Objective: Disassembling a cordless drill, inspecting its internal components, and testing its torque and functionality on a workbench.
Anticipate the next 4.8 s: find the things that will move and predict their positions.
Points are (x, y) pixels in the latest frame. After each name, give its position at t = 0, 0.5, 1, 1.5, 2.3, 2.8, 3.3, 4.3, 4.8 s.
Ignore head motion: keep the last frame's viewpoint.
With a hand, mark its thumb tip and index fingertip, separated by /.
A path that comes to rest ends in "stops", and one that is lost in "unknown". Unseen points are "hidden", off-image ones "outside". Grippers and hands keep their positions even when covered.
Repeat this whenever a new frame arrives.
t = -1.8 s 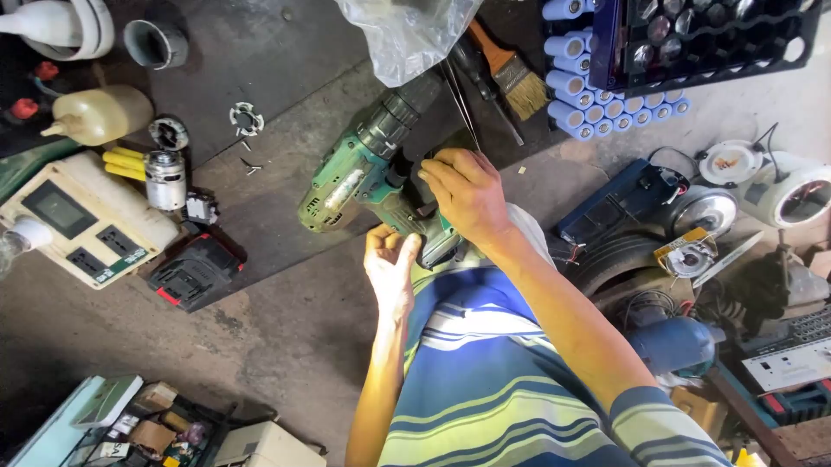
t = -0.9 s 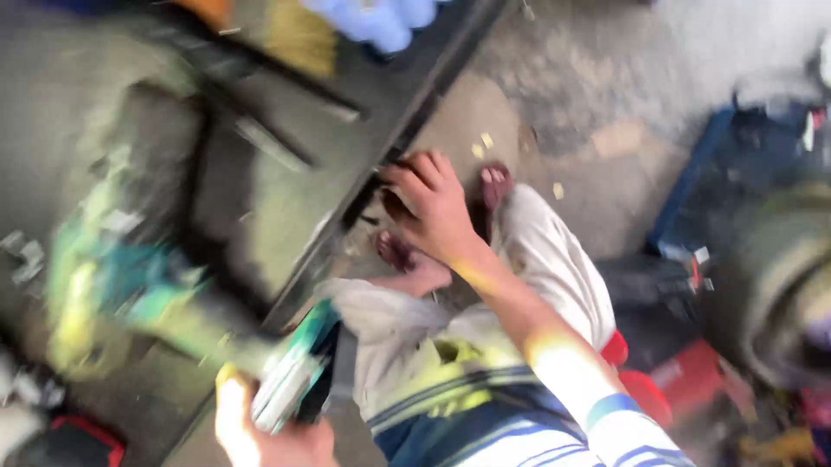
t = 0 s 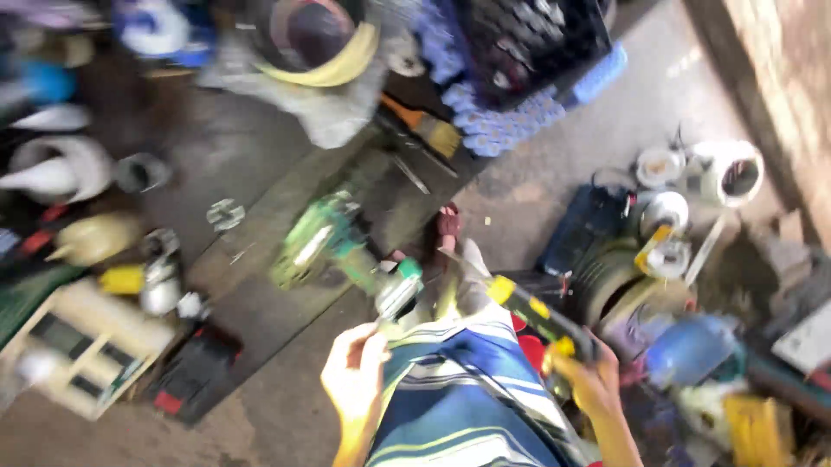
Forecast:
green cordless drill: (331, 240) (403, 266) (428, 288) (433, 294) (436, 294) (435, 295) (442, 291) (443, 283) (445, 282)
black and yellow electric screwdriver: (545, 320) (516, 393) (462, 386) (471, 397) (472, 393) (439, 386) (397, 367) (373, 354) (399, 356)
left hand: (376, 331)/(372, 325) (359, 301)/(328, 267) (391, 312)/(357, 265) (392, 314)/(355, 269) (394, 318)/(353, 269) (396, 318)/(354, 272) (402, 317)/(351, 274) (385, 312)/(363, 271) (386, 313)/(370, 276)
right hand: (550, 351)/(546, 347) outside/(560, 402) (480, 444)/(489, 381) (488, 461)/(496, 387) (491, 459)/(500, 385) (462, 447)/(457, 373) (416, 439)/(429, 358) (398, 418)/(389, 334) (419, 407)/(413, 342)

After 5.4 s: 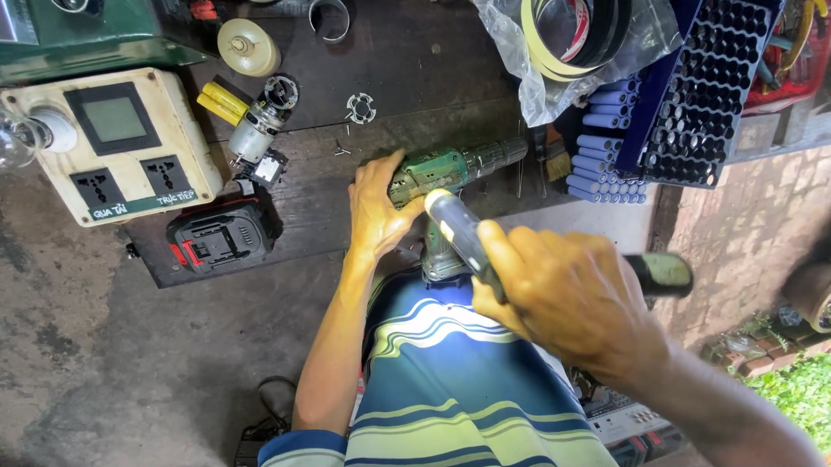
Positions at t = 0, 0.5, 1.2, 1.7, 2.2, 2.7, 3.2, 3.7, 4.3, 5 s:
green cordless drill: (438, 178) (439, 172) (444, 177) (452, 169) stops
black and yellow electric screwdriver: (465, 236) (442, 219) (537, 228) (542, 235) (548, 238) (545, 237) (524, 202) (520, 197) (571, 251) (544, 264)
left hand: (429, 198)/(405, 153) (429, 194)/(410, 157) (445, 187)/(429, 151) (465, 179)/(463, 146) (466, 171)/(463, 146) (469, 167)/(462, 144) (462, 173)/(440, 145) (462, 173)/(439, 144) (467, 189)/(439, 144) (460, 198)/(440, 146)
right hand: (472, 285)/(493, 232) (449, 268)/(487, 230) (546, 268)/(557, 213) (544, 274)/(564, 237) (549, 276)/(571, 241) (547, 277)/(568, 240) (513, 237)/(558, 220) (508, 230)/(557, 207) (573, 295)/(599, 243) (542, 311)/(563, 266)

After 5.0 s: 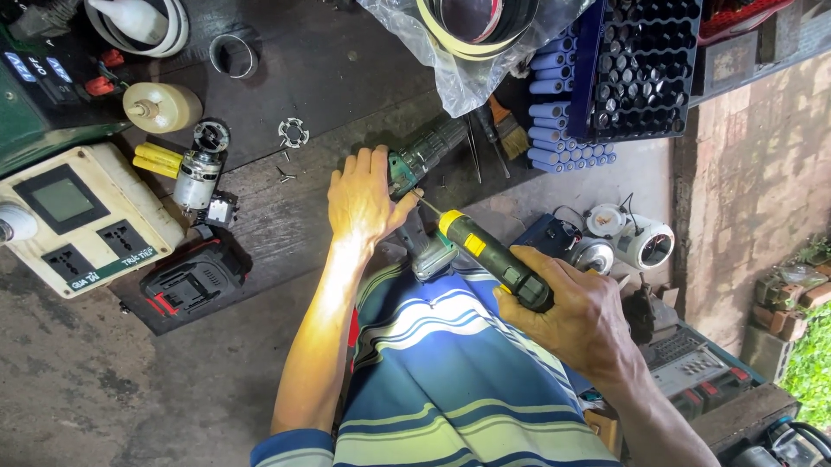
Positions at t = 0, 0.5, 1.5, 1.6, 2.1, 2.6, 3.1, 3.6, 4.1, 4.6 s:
green cordless drill: (401, 175) (401, 176) (403, 176) (402, 173) (388, 189) stops
black and yellow electric screwdriver: (493, 257) (497, 257) (458, 236) (458, 235) (484, 271) (423, 293) (413, 294) (362, 295) (356, 292) (470, 340)
left hand: (416, 198)/(385, 152) (415, 197)/(386, 152) (421, 197)/(383, 151) (420, 197)/(383, 152) (376, 223)/(330, 179) (366, 223)/(341, 198) stops
right hand: (499, 305)/(513, 255) (504, 302)/(518, 255) (464, 271)/(486, 217) (464, 273)/(485, 217) (493, 313)/(496, 252) (441, 327)/(438, 279) (429, 331)/(426, 280) (381, 337)/(388, 293) (377, 327)/(384, 293) (486, 392)/(481, 315)

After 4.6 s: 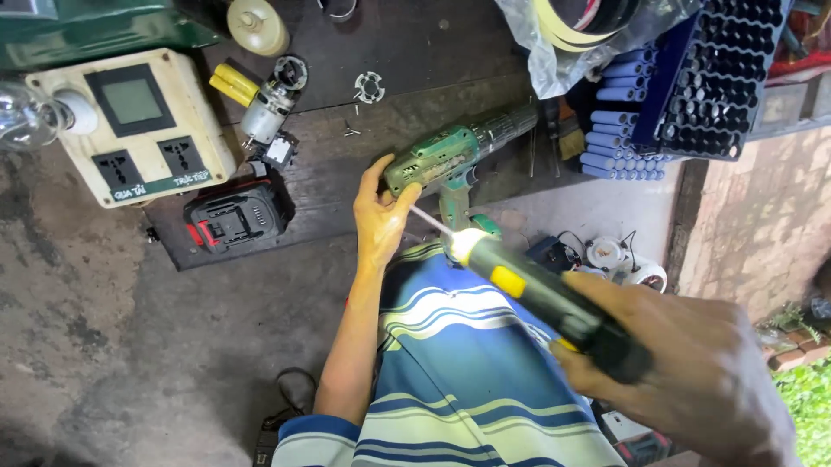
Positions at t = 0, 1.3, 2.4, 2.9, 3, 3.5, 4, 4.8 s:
black and yellow electric screwdriver: (545, 301) (547, 292) (528, 278) (522, 266) (521, 266) (530, 290) (519, 290) (497, 274)
left hand: (417, 188)/(394, 157) (457, 221)/(455, 218) (455, 221)/(453, 221) (455, 224)/(452, 226) (455, 223)/(452, 222) (449, 222)/(439, 221) (445, 220)/(440, 224) (455, 225)/(443, 228)
right hand: (554, 354)/(563, 276) (543, 333)/(566, 299) (521, 316)/(543, 276) (520, 302)/(538, 267) (520, 302)/(538, 266) (526, 332)/(550, 295) (520, 322)/(538, 292) (491, 314)/(518, 273)

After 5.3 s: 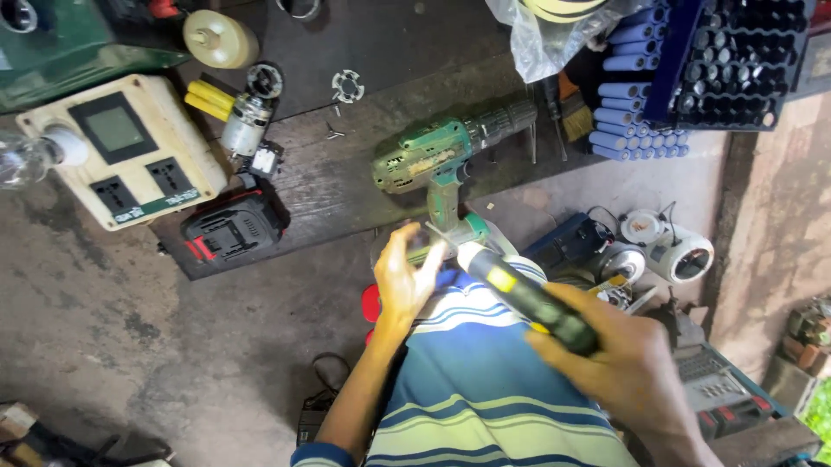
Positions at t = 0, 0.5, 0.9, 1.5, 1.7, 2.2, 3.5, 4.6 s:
black and yellow electric screwdriver: (525, 296) (480, 101) (464, 92) stops
metal tweezers: (534, 137) (534, 137) (534, 137) (534, 137) (534, 137) (535, 120) hidden hidden
left hand: (446, 245)/(425, 227) (478, 336)/(463, 330) (464, 341)/(434, 344) (444, 358)/(421, 356) (430, 362)/(412, 360) (413, 305)/(399, 307) (421, 303)/(410, 275) (414, 307)/(408, 275)
right hand: (538, 338)/(548, 280) (525, 116)/(506, 139) (487, 140)/(520, 119) (437, 282)/(435, 271) (496, 230)/(488, 229) (534, 138)/(541, 122) (458, 291)/(450, 282) (453, 301)/(439, 283)

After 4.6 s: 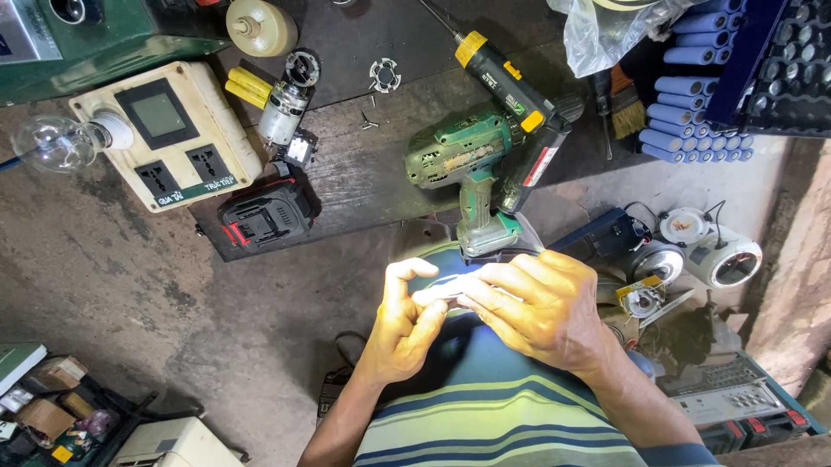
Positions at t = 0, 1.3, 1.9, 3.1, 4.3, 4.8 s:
metal tweezers: hidden (519, 249) hidden hidden (492, 297) (502, 252)
right hand: (479, 308)/(466, 288) (470, 296)/(463, 282) (471, 308)/(460, 286) (447, 307)/(447, 291) (444, 295)/(442, 287) (512, 264)/(508, 243)

